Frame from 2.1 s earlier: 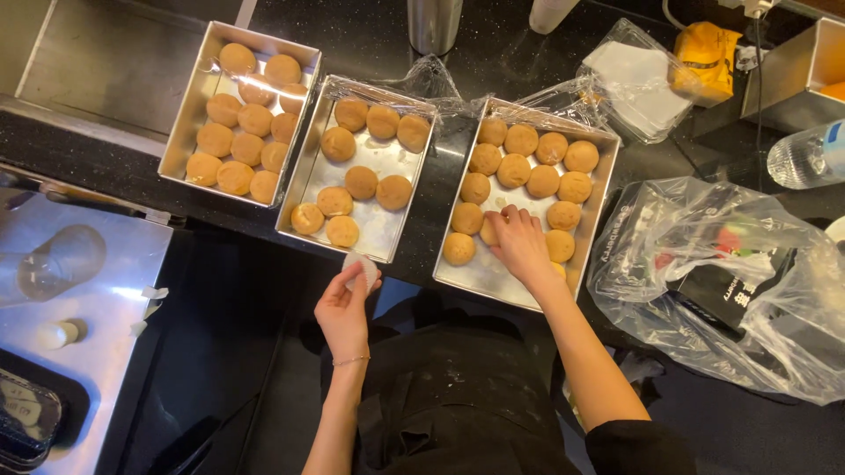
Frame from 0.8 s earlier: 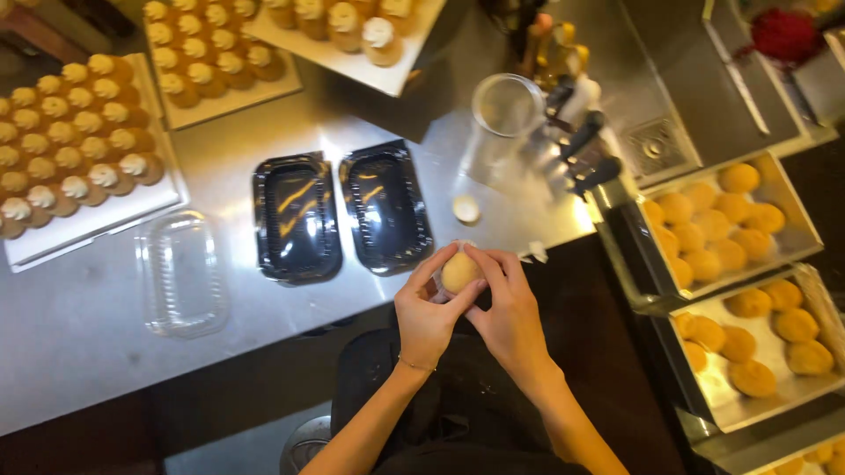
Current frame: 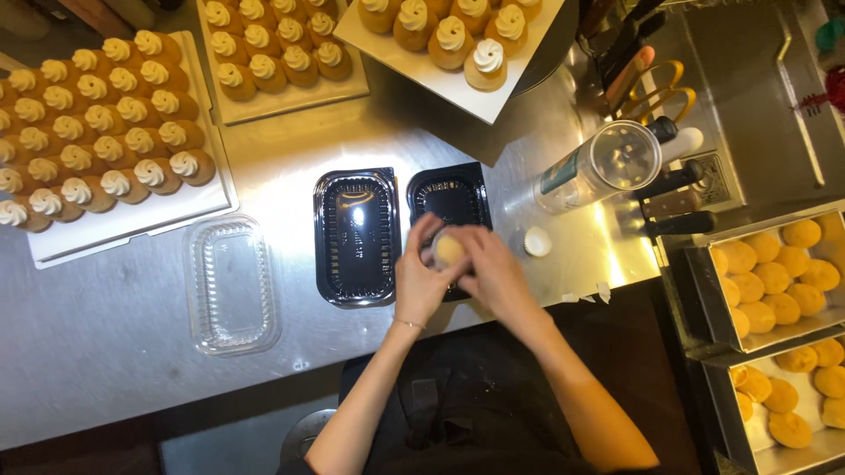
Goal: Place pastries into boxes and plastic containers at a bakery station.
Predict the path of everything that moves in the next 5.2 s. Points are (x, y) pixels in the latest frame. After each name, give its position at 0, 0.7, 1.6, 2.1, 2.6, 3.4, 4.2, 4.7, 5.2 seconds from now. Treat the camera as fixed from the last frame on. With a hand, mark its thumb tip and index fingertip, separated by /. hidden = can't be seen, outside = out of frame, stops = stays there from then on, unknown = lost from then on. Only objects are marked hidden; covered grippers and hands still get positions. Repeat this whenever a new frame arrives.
round golden pastry: (449, 248) (438, 203) stops
round golden pastry: (796, 359) (796, 359) (796, 359) (796, 359) (776, 351) outside (787, 366) stops
white paper liner: (440, 252) (441, 209) stops
white paper liner: hidden hidden (539, 221) (672, 330) (745, 372) (792, 368) (691, 368) (821, 449) outside
left hand: (463, 256)/(432, 216) (452, 277)/(450, 269) (532, 219)/(533, 207) (666, 315)/(658, 309) (752, 365)/(742, 357) (787, 359)/(783, 348) (699, 369)/(692, 360) (828, 453)/(823, 431) outside
right hand: (458, 273)/(449, 228) (501, 214)/(514, 202) (540, 226)/(544, 219) (697, 340)/(681, 337) (759, 352)/(800, 345) outside (775, 365)/(819, 366) outside outside

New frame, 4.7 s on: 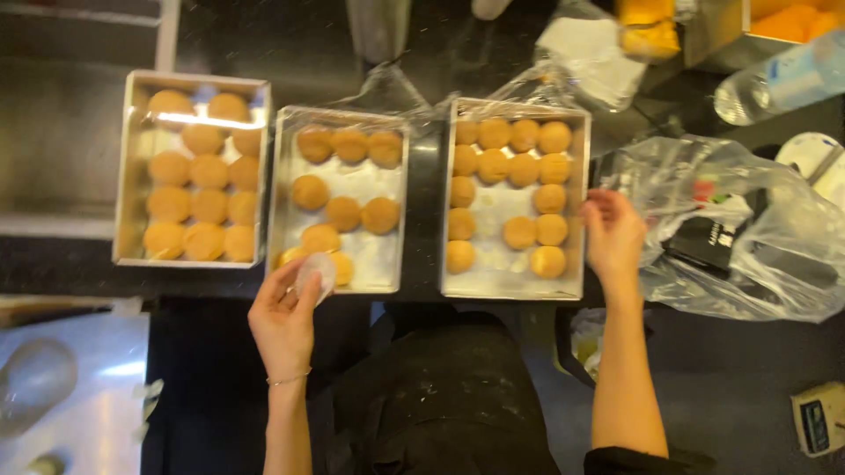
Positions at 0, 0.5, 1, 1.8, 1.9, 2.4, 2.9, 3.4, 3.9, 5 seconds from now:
round golden pastry: (523, 169) (522, 171) (519, 171) outside outside outside outside stops
white paper liner: (316, 276) (400, 272) (350, 262) outside outside outside outside stops
white paper liner: hidden hidden hidden hidden hidden hidden hidden (32, 454) outside (413, 274)
left hand: (314, 277)/(304, 260) (400, 268)/(394, 252) (344, 256)/(346, 251) outside outside outside outside outside outside (418, 265)/(415, 259)
right hand: (591, 200)/(593, 191) (511, 191)/(526, 156) (499, 186)/(517, 156) outside outside outside outside (58, 454)/(60, 446) outside (544, 239)/(555, 221)

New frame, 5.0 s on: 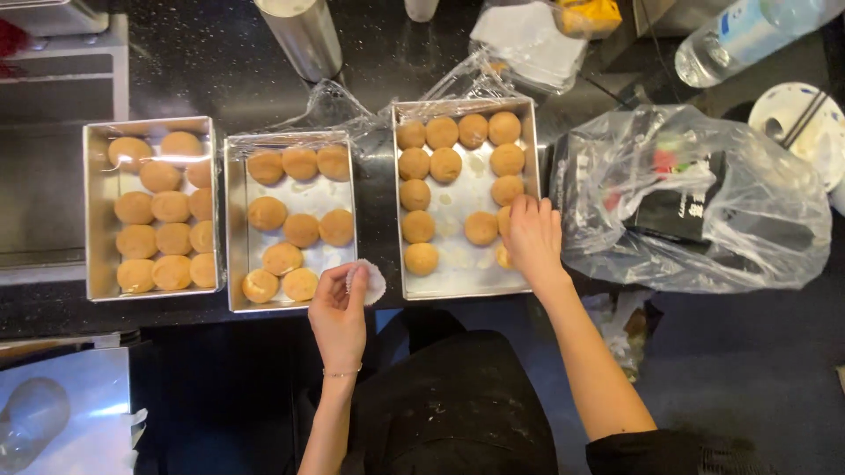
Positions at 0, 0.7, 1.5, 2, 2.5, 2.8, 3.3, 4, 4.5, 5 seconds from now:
round golden pastry: (511, 222) (494, 207) outside outside stops
white paper liner: (366, 281) (344, 273) outside outside stops
white paper liner: hidden hidden hidden hidden hidden outside outside (191, 366) (210, 299) (237, 293)
left hand: (362, 271)/(361, 266) (324, 268)/(327, 259) outside outside outside outside outside (169, 359)/(181, 351) (205, 304)/(210, 295) (227, 295)/(238, 293)
right hand: (507, 229)/(514, 209) (476, 224)/(494, 192) outside outside outside outside outside (291, 304)/(290, 306) (348, 224)/(348, 222) (307, 247)/(311, 239)

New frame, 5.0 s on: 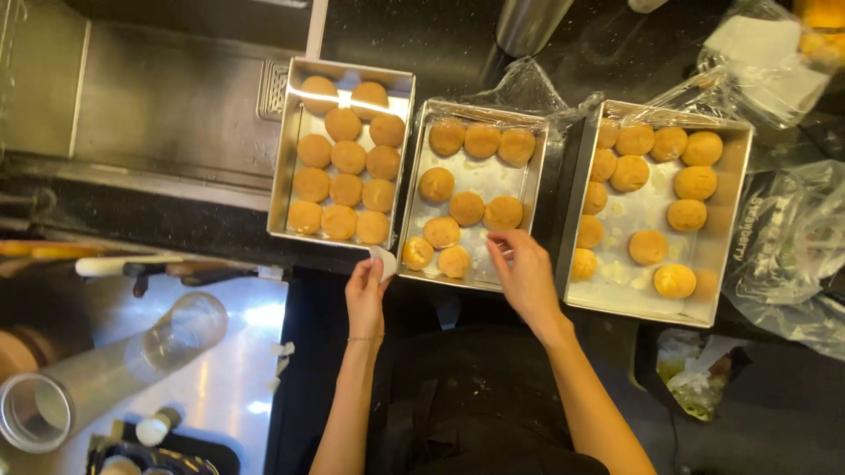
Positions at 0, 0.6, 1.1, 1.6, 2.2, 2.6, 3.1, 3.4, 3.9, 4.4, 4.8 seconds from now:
round golden pastry: (594, 197) (594, 197) (594, 197) (594, 197) (594, 197) (591, 203) (462, 287) (210, 472) outside outside outside
white paper liner: (382, 263) (374, 270) (425, 257) (441, 264) (451, 264) (462, 259) (399, 294) outside outside outside outside
left hand: (374, 262)/(382, 262) (364, 270)/(368, 270) (426, 266)/(422, 262) (441, 269)/(440, 263) (448, 269)/(449, 258) (458, 263)/(463, 250) (403, 299)/(385, 279) (237, 474)/(192, 458) outside outside outside
right hand: (491, 243)/(494, 235) (669, 251)/(674, 247) (710, 179)/(731, 161) (667, 166)/(715, 140) (635, 187)/(661, 172) (577, 214)/(598, 185) (482, 295)/(461, 250) outside/(203, 431) outside outside outside

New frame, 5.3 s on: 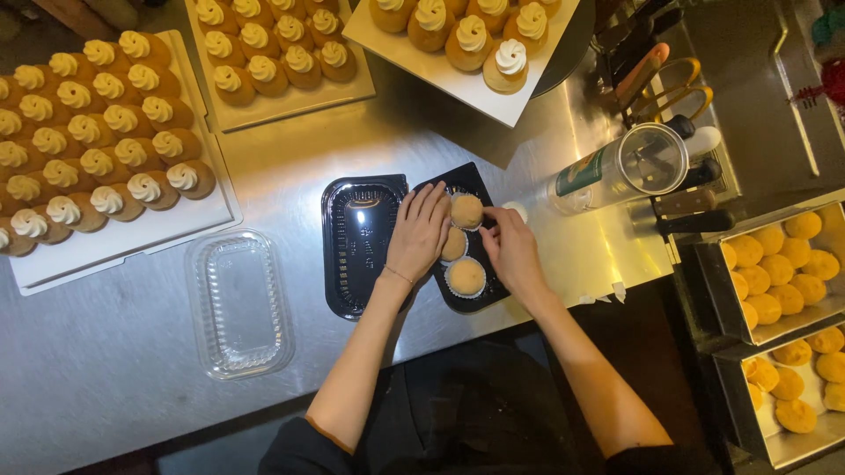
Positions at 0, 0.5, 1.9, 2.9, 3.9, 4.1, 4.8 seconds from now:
round golden pastry: (788, 383) (788, 383) (788, 383) (788, 383) (771, 382) (790, 390) (696, 338)
white paper liner: hidden hidden hidden (530, 220) (755, 436) (743, 418) (629, 319)
left hand: (449, 220)/(447, 195) (447, 224)/(445, 193) (465, 211)/(458, 181) (530, 223)/(532, 205) (763, 427)/(754, 417) (746, 410)/(739, 401) (632, 309)/(635, 307)
right hand: (482, 234)/(482, 205) (471, 234)/(469, 191) (466, 218)/(472, 198) (533, 239)/(545, 211) (755, 394)/(784, 374) (769, 399)/(805, 380) (669, 352)/(715, 317)

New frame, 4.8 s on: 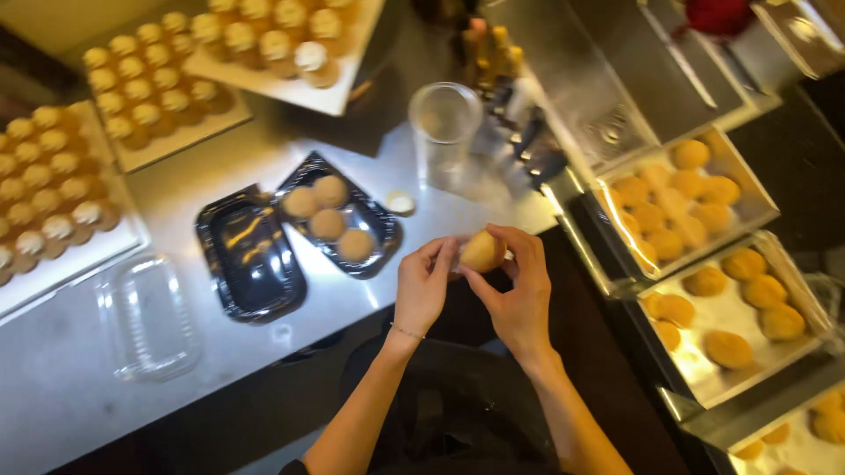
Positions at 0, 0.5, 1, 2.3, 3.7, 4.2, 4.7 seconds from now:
round golden pastry: (481, 251) (359, 245) (350, 237) (339, 205) stops
white paper liner: (458, 255) (354, 248) (342, 241) (335, 209) (341, 209) (341, 209) hidden
left hand: (454, 244)/(467, 244) (342, 238)/(357, 238) (363, 245)/(357, 228) (312, 222)/(282, 199) (337, 256)/(300, 213) (323, 207)/(315, 193) (401, 204)/(406, 188)
right hand: (467, 270)/(493, 227) (359, 267)/(351, 222) (358, 263)/(332, 209) (353, 215)/(330, 194) (358, 232)/(353, 223) (400, 202)/(407, 200) (415, 216)/(420, 205)

